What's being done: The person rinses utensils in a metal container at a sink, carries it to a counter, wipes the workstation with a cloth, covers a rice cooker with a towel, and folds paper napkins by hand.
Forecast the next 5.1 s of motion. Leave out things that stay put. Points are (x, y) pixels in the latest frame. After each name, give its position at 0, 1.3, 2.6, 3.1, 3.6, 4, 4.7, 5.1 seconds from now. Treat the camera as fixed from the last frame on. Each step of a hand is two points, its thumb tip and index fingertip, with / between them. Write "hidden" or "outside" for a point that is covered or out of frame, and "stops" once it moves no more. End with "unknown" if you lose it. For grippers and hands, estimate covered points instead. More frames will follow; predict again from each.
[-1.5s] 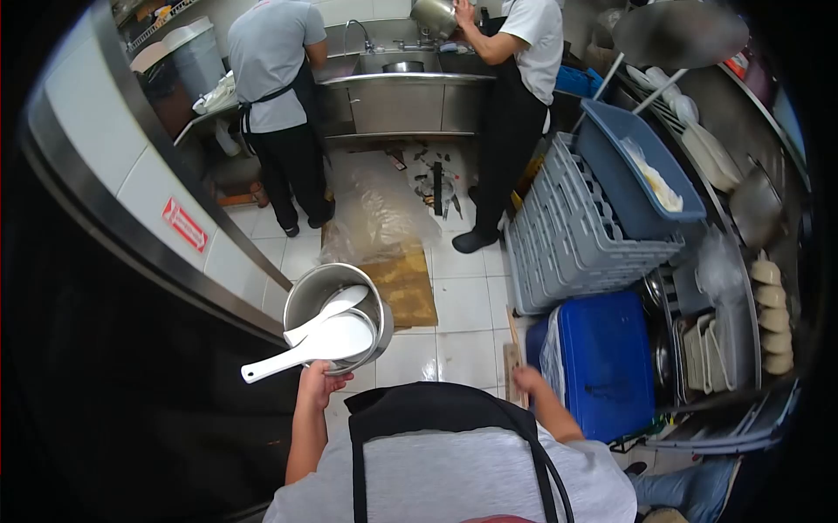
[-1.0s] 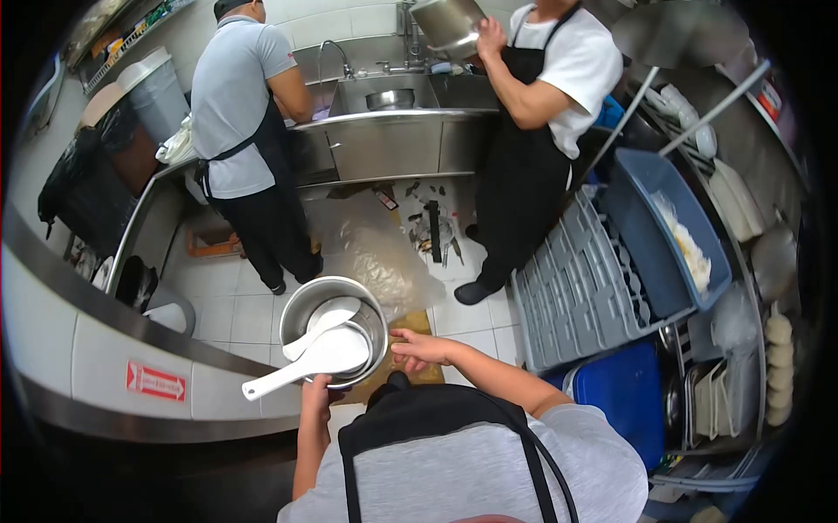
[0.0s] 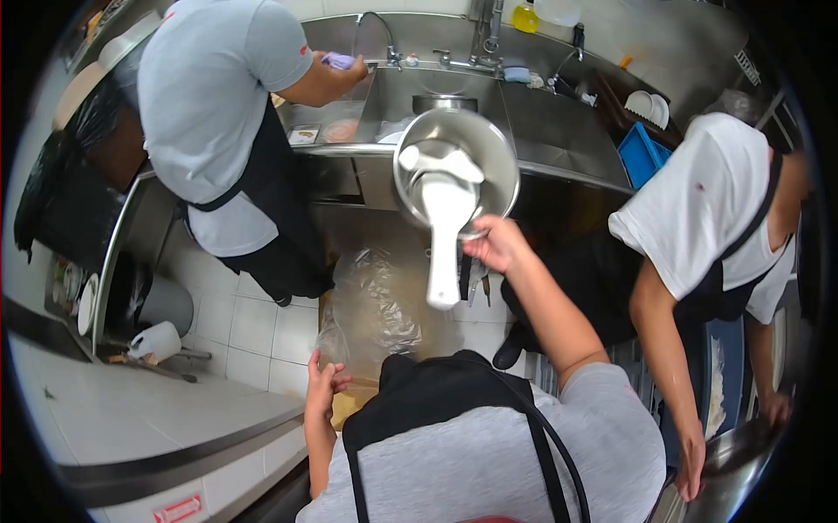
round metal container: (456, 173) (620, 139) (530, 108) (549, 112) (552, 130) (544, 152) stops
large white rice paddle: (446, 225) (608, 162) (544, 132) (559, 137) (555, 143) (543, 156) stops
small white spoon: (445, 162) (614, 126) (533, 95) (552, 102) (551, 123) (559, 141) (554, 147) (554, 147)
left hand: (332, 364)/(317, 351) (330, 260)/(323, 252) (532, 129)/(527, 130) (546, 128)/(531, 124) (535, 120)/(518, 113) (516, 137)/(506, 124) (520, 139)/(510, 124) (487, 214)/(467, 201)
right hand: (476, 222)/(468, 223) (611, 165)/(601, 163) (580, 79)/(566, 84) (573, 119)/(567, 134) (561, 146)/(558, 149) (543, 160)/(539, 160) (556, 162)/(557, 171) (563, 148)/(562, 155)

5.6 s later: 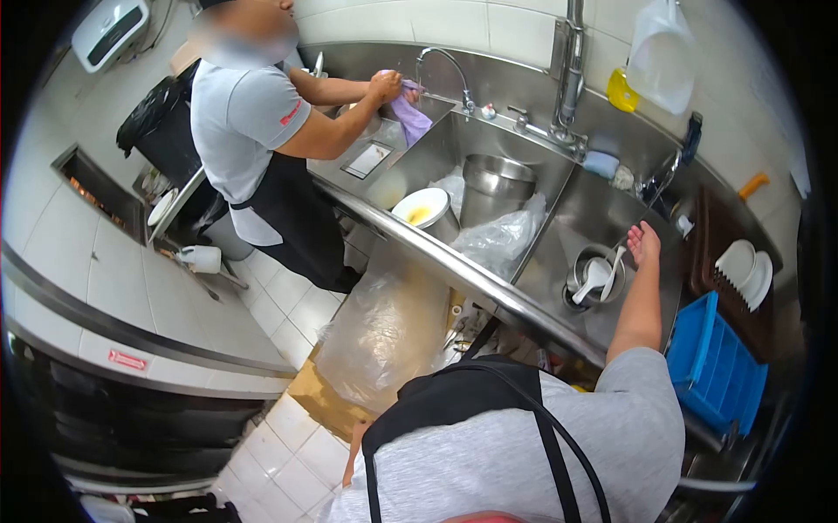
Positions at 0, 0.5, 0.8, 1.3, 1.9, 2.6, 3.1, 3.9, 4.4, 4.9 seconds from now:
left hand: (374, 425)/(366, 424) (414, 411)/(406, 411) (398, 401)/(392, 403) (411, 406)/(404, 407) (418, 410)/(410, 409) (430, 404)/(417, 404) (433, 406)/(421, 404) (435, 405)/(423, 403) (431, 410)/(420, 407) (436, 401)/(424, 397)
right hand: (643, 221)/(639, 220) (653, 183)/(653, 182) (650, 182)/(647, 192) (644, 198)/(640, 205) (644, 207)/(638, 209) (618, 224)/(614, 224) (616, 228)/(614, 231) (619, 227)/(615, 226) (617, 238)/(613, 239) (601, 263)/(598, 265)

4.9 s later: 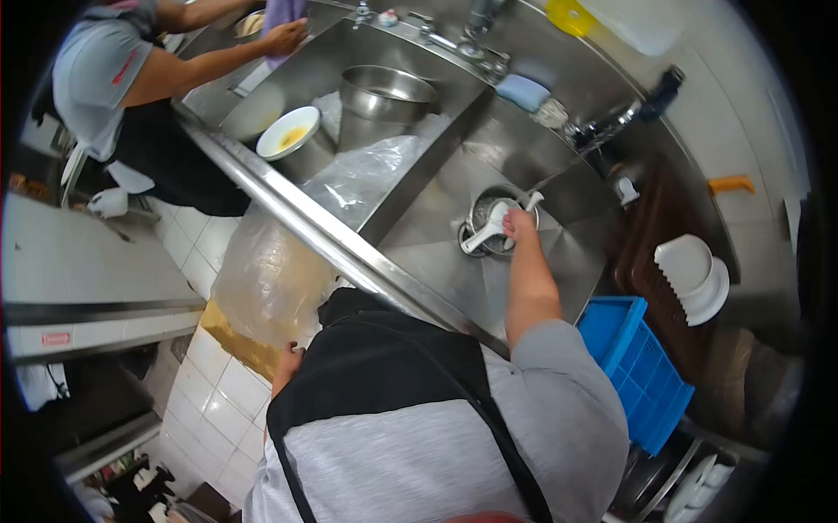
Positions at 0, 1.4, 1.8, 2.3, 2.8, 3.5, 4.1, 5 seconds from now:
large white rice paddle: (490, 228) (475, 214) (477, 212) (491, 228) stops
small white spoon: (529, 207) (529, 207) (529, 207) (527, 204) (518, 207) (500, 225) (484, 243) (488, 239)
left hand: (303, 350)/(294, 342) (298, 346)/(291, 340) (296, 328)/(290, 322) (290, 316)/(284, 310) (294, 338)/(287, 332) (310, 342)/(302, 335) (308, 348)/(300, 343) (408, 105)/(416, 103)
right hand: (507, 209)/(504, 210) (454, 229)/(465, 218) (457, 223)/(458, 217) (518, 209)/(528, 206) (519, 207)/(521, 192) (493, 234)/(499, 240) (487, 227)/(489, 231) (571, 142)/(567, 137)

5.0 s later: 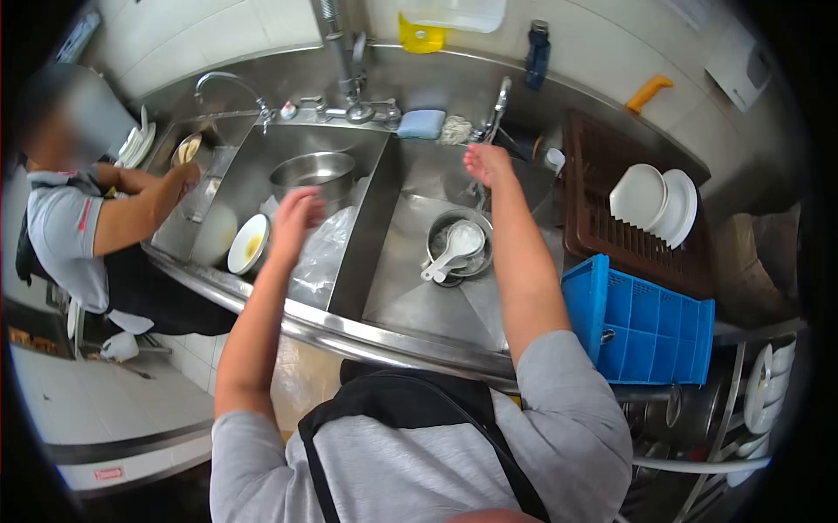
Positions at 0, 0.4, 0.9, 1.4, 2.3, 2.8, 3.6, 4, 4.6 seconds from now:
large white rice paddle: (453, 248) (453, 248) (453, 248) (453, 248) (453, 248) (457, 247) (451, 262) stops
left hand: (309, 197)/(317, 191) (494, 131)/(508, 141) (484, 148)/(495, 154) (334, 250)/(333, 242) (315, 291)/(310, 277) (311, 289)/(312, 282) stops
right hand: (473, 149)/(468, 146) (484, 139)/(490, 136) (489, 131)/(481, 141) (473, 169)/(468, 168) (452, 262)/(455, 261) (430, 277)/(433, 270) (444, 287)/(442, 283) (458, 241)/(453, 239) (471, 146)/(467, 158)

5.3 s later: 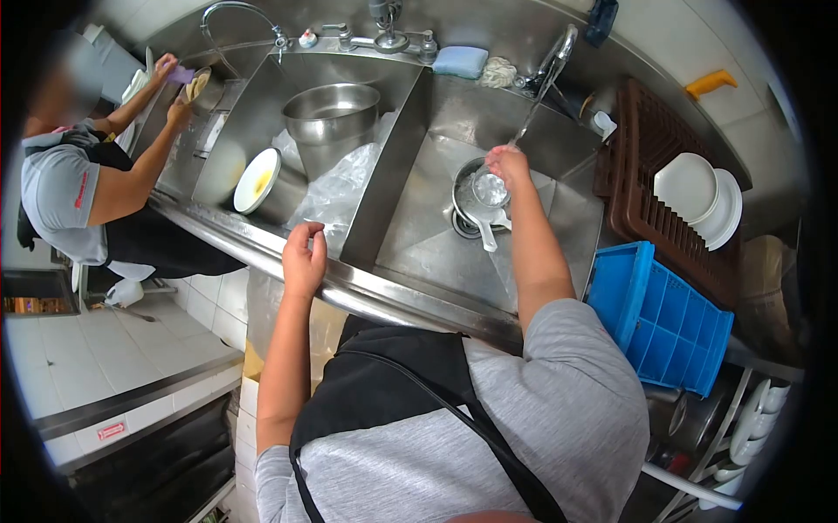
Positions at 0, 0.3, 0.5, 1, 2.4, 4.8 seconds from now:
right hand: (497, 153)/(494, 147) (505, 141)/(504, 137) (507, 138)/(501, 133) (506, 140)/(501, 141) (534, 149)/(533, 144) (544, 79)/(540, 70)

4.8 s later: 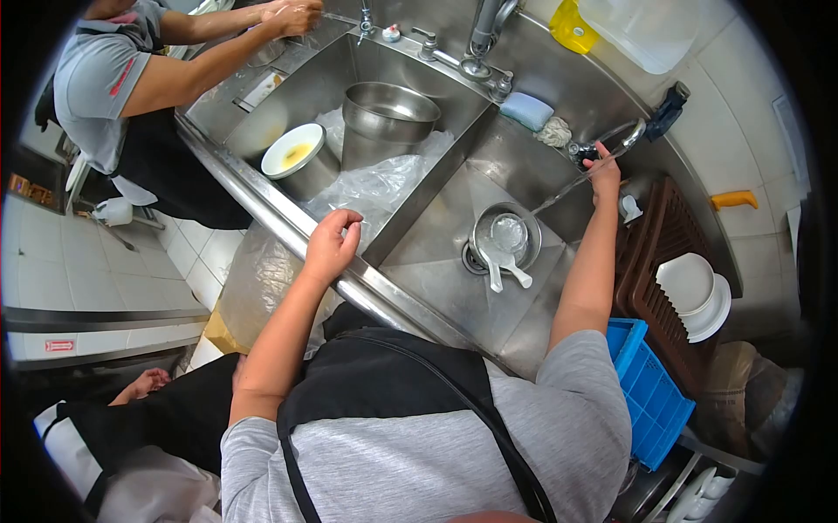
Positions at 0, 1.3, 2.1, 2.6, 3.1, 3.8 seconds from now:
round metal container: (505, 238) (505, 238) (505, 236) (492, 234) (489, 208) (158, 329)
large white rice paddle: (492, 261) (492, 261) (494, 263) (474, 249) (466, 258) (165, 385)
small white spoon: (515, 269) (515, 269) (513, 267) (490, 260) (507, 260) (166, 389)
small metal cup: (509, 233) (509, 233) (508, 230) (497, 232) (495, 204) (158, 311)
left hand: (356, 225)/(357, 220) (358, 224)/(359, 220) (361, 227)/(363, 224) (358, 225)/(360, 221) (348, 236)/(353, 230) (163, 416)/(160, 403)
right hand: (597, 154)/(595, 144) (589, 177)/(589, 162) (518, 259)/(511, 267) (497, 262)/(489, 261) (520, 244)/(512, 247) (180, 340)/(189, 348)

